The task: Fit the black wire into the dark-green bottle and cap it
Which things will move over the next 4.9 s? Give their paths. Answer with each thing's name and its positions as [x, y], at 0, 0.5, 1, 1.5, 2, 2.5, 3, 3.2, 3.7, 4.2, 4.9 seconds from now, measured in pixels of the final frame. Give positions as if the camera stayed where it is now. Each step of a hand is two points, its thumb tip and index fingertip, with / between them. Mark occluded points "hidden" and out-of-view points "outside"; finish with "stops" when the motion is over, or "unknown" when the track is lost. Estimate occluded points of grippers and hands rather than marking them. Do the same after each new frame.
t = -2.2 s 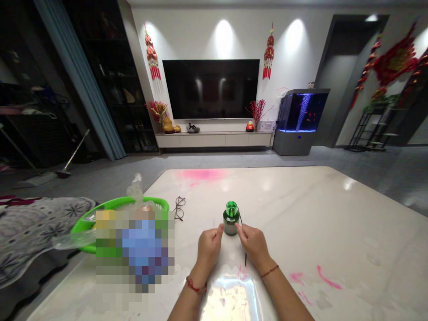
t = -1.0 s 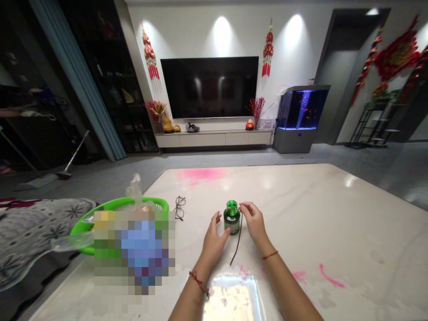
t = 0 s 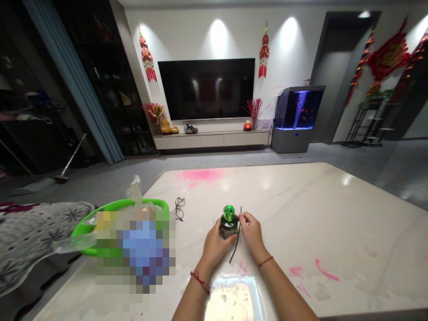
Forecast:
dark-green glass bottle: [229, 226] [231, 230] [230, 231] [229, 230] [231, 236] stops
left hand: [235, 237]/[229, 219] [239, 241]/[231, 226] [238, 241]/[230, 227] [238, 239]/[230, 222] [222, 224]/[218, 218] [227, 224]/[224, 222] stops
right hand: [241, 216]/[237, 219] [238, 215]/[236, 216] [229, 220]/[235, 213] [230, 221]/[230, 211] [225, 225]/[233, 210] [237, 220]/[240, 210] [229, 228]/[230, 212] [231, 226]/[233, 206] [239, 219]/[236, 212] [230, 224]/[235, 205] [235, 222]/[238, 207]

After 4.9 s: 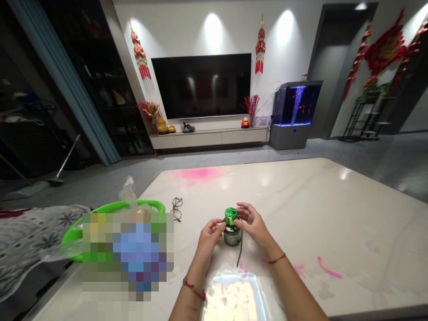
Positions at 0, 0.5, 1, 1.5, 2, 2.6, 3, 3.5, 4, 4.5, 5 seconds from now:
dark-green glass bottle: [232, 235] [235, 235] [238, 233] [240, 232] [240, 231] [243, 230] [244, 226] stops
shiny green bottle cap: [231, 216] [231, 214] [231, 213] [233, 211] [236, 209] [241, 208] [244, 210] [243, 218] [248, 225] [246, 228] [245, 229]
left hand: [226, 223]/[224, 222] [226, 223]/[224, 220] [228, 222]/[224, 220] [228, 223]/[225, 221] [228, 223]/[225, 221] [228, 223]/[224, 220] [227, 223]/[219, 218] [236, 233]/[233, 221] [242, 236]/[242, 223] [240, 237]/[241, 223] [238, 237]/[242, 222]
right hand: [235, 221]/[238, 205] [229, 224]/[230, 209] [230, 224]/[230, 207] [231, 220]/[233, 208] [235, 217]/[237, 206] [239, 215]/[241, 206] [239, 215]/[244, 207] [242, 225]/[244, 214] [248, 232]/[249, 219] [255, 227]/[250, 220] [251, 234]/[246, 220]

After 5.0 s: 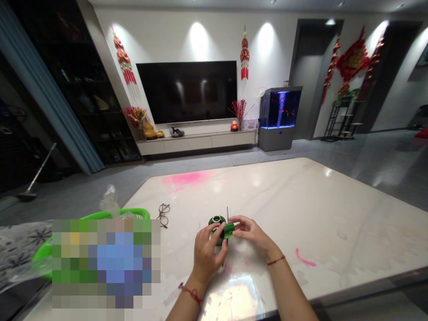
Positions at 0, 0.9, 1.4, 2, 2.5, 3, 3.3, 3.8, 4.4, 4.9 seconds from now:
dark-green glass bottle: [217, 225] [217, 225] [217, 225] [217, 225] [217, 225] [217, 225] [218, 232] [217, 232] [216, 232] [210, 230]
shiny green bottle cap: [228, 230] [230, 229] [231, 229] [231, 229] [236, 221] [237, 225] [237, 225] [235, 229] [238, 229] [249, 220]
left hand: [222, 239]/[225, 224] [226, 238]/[227, 230] [225, 238]/[226, 230] [225, 237]/[226, 231] [222, 236]/[224, 231] [217, 230]/[209, 220] [223, 236]/[213, 220] [224, 236]/[215, 221] [224, 236]/[214, 221] [217, 233]/[207, 219]
right hand: [233, 235]/[229, 222] [233, 239]/[231, 227] [233, 238]/[233, 226] [231, 239]/[229, 224] [234, 229]/[237, 217] [238, 233]/[237, 223] [237, 232]/[240, 222] [235, 236]/[235, 226] [238, 236]/[237, 224] [249, 225]/[251, 214]

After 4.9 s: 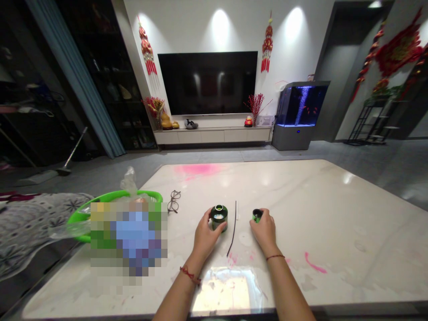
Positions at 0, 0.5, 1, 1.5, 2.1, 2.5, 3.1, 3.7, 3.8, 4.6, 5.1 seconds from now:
thin black wire: [235, 230] [235, 230] [233, 229] [232, 229] [233, 223] [231, 227] [223, 214] [239, 195] [241, 196] [245, 195] [246, 193]
left hand: [224, 223]/[215, 209] [221, 221]/[211, 208] [222, 221]/[212, 208] [221, 221]/[212, 208] [222, 221]/[213, 208] [222, 221]/[213, 208] [222, 220]/[213, 208] [222, 220]/[213, 208] [222, 220]/[213, 208] [222, 221]/[213, 208] [220, 215]/[216, 204]
right hand: [256, 220]/[259, 210] [241, 225]/[234, 221] [240, 228]/[232, 223] [238, 227]/[232, 227] [233, 233]/[230, 234] [237, 231]/[234, 232] [232, 213]/[226, 211] [243, 198]/[243, 197] [246, 197]/[246, 197] stops

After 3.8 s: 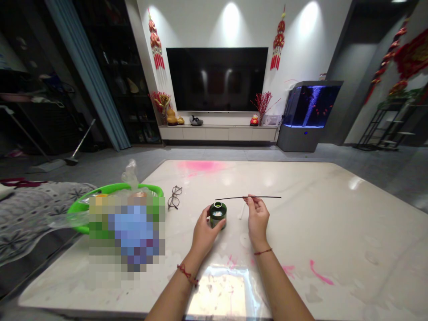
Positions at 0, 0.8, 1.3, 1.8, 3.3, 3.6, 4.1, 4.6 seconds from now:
thin black wire: [248, 197] [253, 196] [252, 196] [251, 196] [224, 183] [216, 183] [215, 189] [215, 193]
left hand: [223, 220]/[214, 206] [223, 220]/[214, 206] [222, 214]/[218, 202] [237, 201]/[237, 198] [224, 188]/[224, 188] [217, 186]/[216, 187] [217, 194]/[215, 195] [216, 199]/[215, 199]

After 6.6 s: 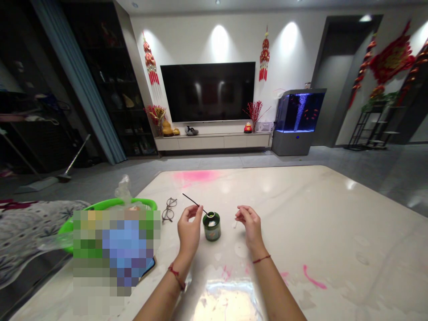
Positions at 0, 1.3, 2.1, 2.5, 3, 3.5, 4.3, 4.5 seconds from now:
white cotton swab: [236, 222] hidden [227, 219] [225, 223] [227, 224] [225, 222] [221, 217] [213, 225]
left hand: [202, 207]/[200, 208] [209, 230]/[205, 227] [209, 229]/[206, 228] [207, 230]/[206, 229] [212, 232]/[211, 228] [218, 233]/[218, 232] [213, 232]/[212, 229] [213, 232]/[211, 227]
right hand: [241, 208]/[239, 209] [238, 227]/[228, 223] [239, 226]/[234, 225] [234, 224]/[229, 216] [232, 211]/[236, 208] [235, 211]/[238, 207] [218, 227]/[213, 226] [220, 225]/[215, 223]

